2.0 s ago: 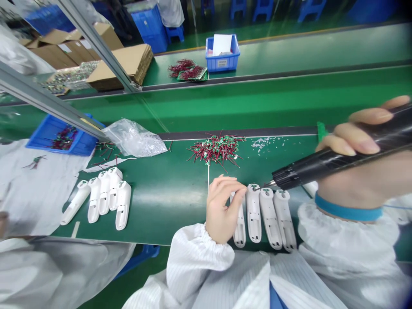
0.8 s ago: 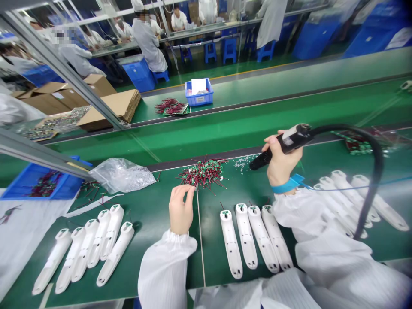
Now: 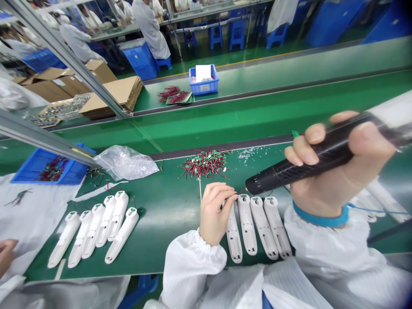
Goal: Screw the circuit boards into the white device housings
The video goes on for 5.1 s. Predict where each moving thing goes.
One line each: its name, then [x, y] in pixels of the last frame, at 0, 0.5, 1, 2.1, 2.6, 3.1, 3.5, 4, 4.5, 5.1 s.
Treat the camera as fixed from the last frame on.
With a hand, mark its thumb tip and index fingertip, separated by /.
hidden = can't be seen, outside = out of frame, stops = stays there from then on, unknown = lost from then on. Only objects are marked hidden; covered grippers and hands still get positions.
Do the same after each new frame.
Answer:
black electric screwdriver: [332, 148] [311, 146] [292, 139] [236, 158] [261, 142] [281, 131] [308, 129] [318, 143] [301, 150] [251, 154]
white device housing: [234, 233] [234, 233] [234, 233] [234, 231] [234, 231] [240, 228] stops
left hand: [235, 195]/[240, 196] [235, 201]/[238, 205] [234, 204]/[236, 209] [239, 218]/[227, 201] [236, 217]/[224, 201] [240, 213]/[230, 195] [231, 207]/[226, 191] [239, 203]/[244, 203] [236, 202]/[242, 204] [239, 215]/[228, 199]
right hand: [357, 123]/[340, 123] [316, 127]/[303, 127] [334, 110]/[275, 123] [215, 172]/[220, 166] [229, 159]/[232, 145] [257, 136]/[267, 127] [276, 136]/[285, 126] [282, 148]/[286, 137] [255, 167]/[262, 151] [227, 167]/[232, 157]

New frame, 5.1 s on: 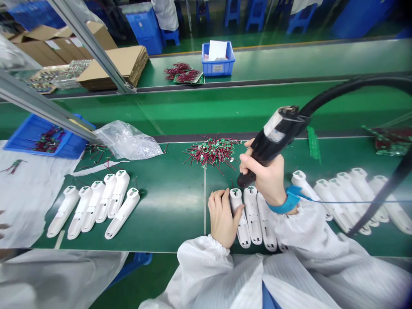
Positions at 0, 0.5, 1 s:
black electric screwdriver: [269, 144] [266, 145] [307, 128]
right hand: [240, 155]/[246, 146] [237, 157]/[244, 150] [260, 146]/[267, 133]

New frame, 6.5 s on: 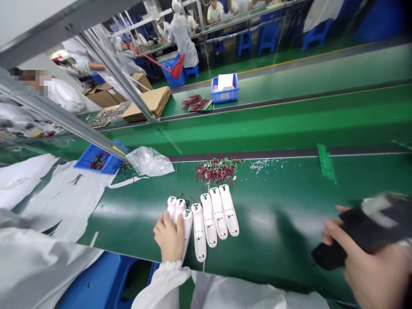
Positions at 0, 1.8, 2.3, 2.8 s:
black electric screwdriver: [364, 232] [330, 241] [367, 201] [341, 197]
white device housing: [187, 230] [219, 246] stops
white device housing: [180, 212] hidden hidden [212, 196]
right hand: [325, 219]/[332, 218] [307, 223]/[304, 217] [342, 181]/[348, 180] [324, 183]/[332, 181]

